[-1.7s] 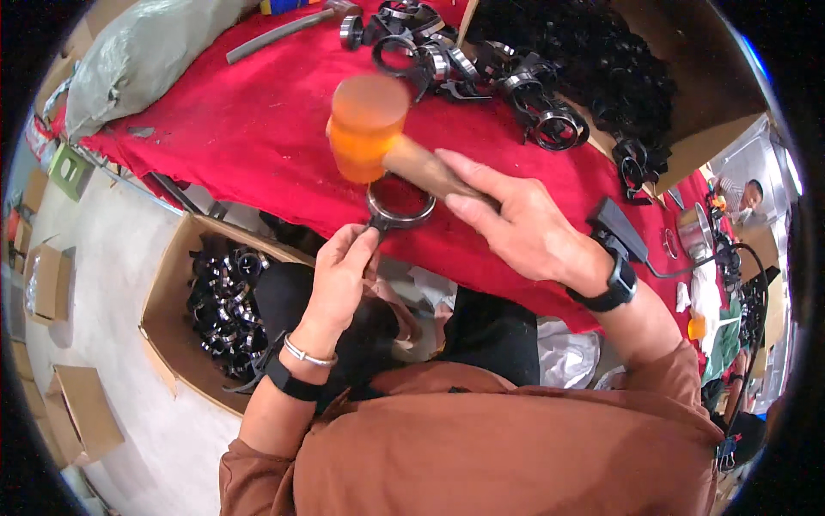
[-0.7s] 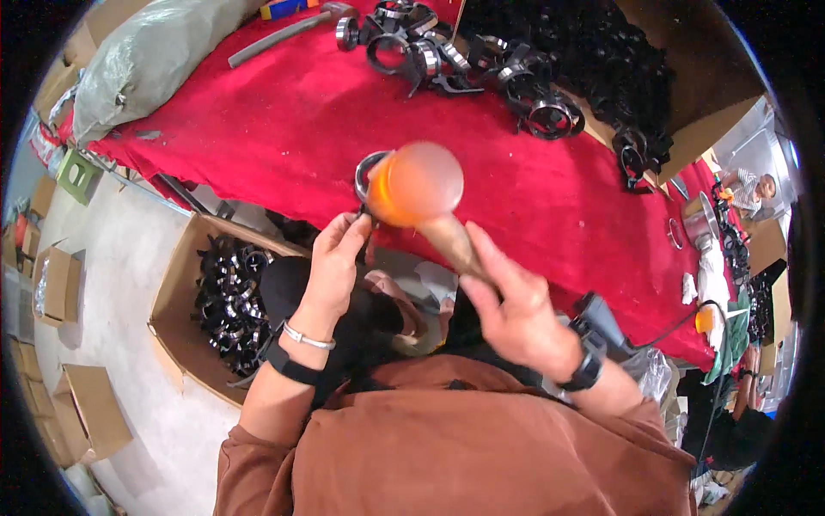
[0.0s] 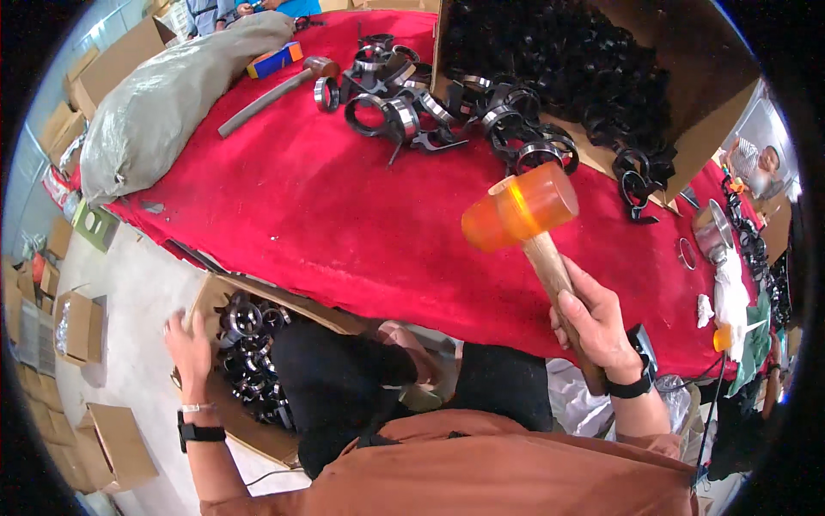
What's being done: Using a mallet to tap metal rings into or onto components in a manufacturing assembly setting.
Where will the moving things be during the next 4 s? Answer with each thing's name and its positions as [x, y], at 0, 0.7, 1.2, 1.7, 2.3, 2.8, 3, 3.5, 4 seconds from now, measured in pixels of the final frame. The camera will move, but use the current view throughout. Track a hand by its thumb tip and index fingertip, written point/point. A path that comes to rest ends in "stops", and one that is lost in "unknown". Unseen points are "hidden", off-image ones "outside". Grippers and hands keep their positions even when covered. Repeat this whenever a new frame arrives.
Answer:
orange mallet with wooden handle: [536, 243] [524, 232] [497, 241] [349, 257] [336, 196] [333, 160] [346, 209] [305, 201] [397, 211]
black handled holder with metal ring: [367, 115] [355, 218] [360, 265] [353, 281] [353, 269] [358, 270] [358, 269] [353, 270] [359, 271]
left hand: [204, 311]/[193, 307] [328, 239]/[338, 260] [350, 296]/[364, 309] [358, 296]/[369, 314] [351, 301]/[361, 317] stops
right hand: [562, 294]/[557, 255] [558, 272]/[541, 250] [501, 330]/[522, 263] [411, 322]/[390, 259] [403, 241]/[384, 195] [398, 220]/[386, 161] [399, 238]/[388, 197] [380, 252]/[364, 206] [443, 255]/[436, 223]

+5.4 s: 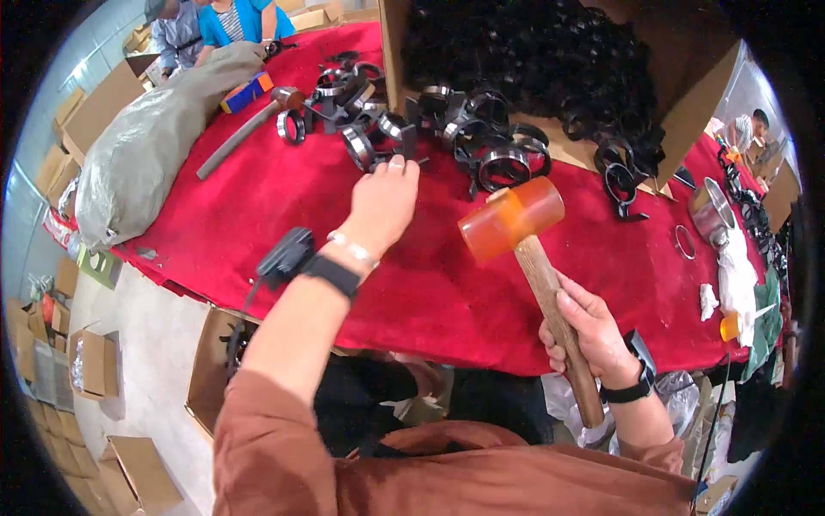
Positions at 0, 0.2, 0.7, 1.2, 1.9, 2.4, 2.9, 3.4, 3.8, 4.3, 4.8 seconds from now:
orange mallet with wooden handle: [528, 250] [533, 249] [532, 249] [502, 258] [406, 330] [304, 296] [296, 271] [323, 231] [399, 274] [448, 275] [497, 247]
black handled holder with metal ring: [361, 148] [365, 151] [310, 253] [284, 281] [326, 311] [326, 316] [333, 311] [336, 313] [341, 311] [284, 332] hidden
left hand: [407, 186]/[406, 174] [410, 176]/[409, 167] [277, 284]/[274, 284] [300, 315]/[310, 328] [331, 329]/[348, 342] [334, 321]/[349, 337] [339, 333]/[351, 348] [330, 335]/[343, 352] [330, 334]/[341, 347] [267, 364]/[280, 370] [346, 199]/[328, 175]
right hand: [563, 295]/[544, 271] [564, 295]/[547, 270] [564, 287]/[546, 268] [536, 327]/[529, 284] [451, 385]/[434, 345] [369, 343]/[350, 293] [364, 304]/[336, 256] [379, 295]/[373, 244] [441, 343]/[441, 294] [493, 330]/[488, 282] [537, 277]/[515, 262]

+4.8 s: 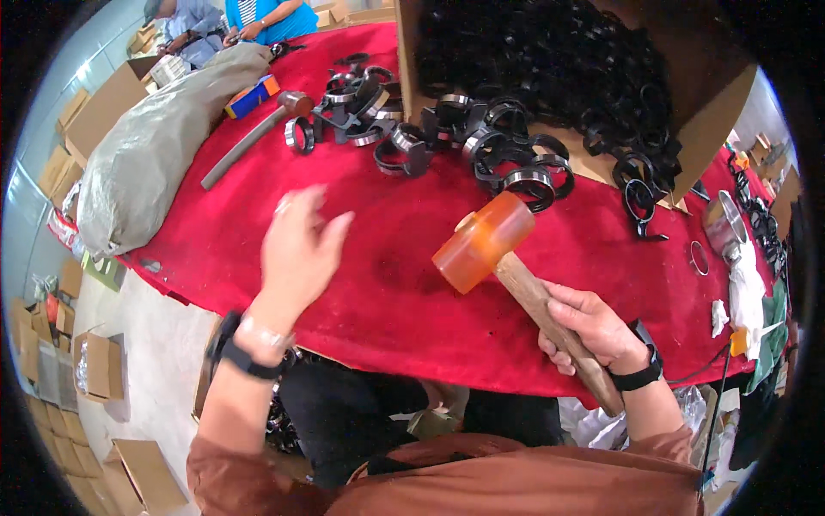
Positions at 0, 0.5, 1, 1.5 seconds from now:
orange mallet with wooden handle: [509, 268] [503, 262] [503, 265] [410, 363]
black handled holder with metal ring: [401, 152] [356, 195] [330, 315] [347, 318]
left hand: [344, 219]/[323, 193] [293, 205]/[298, 193] [311, 364]/[328, 369] [337, 362]/[350, 365]
right hand: [552, 302]/[527, 283] [546, 294]/[523, 278] [538, 323]/[531, 280] [465, 407]/[443, 369]

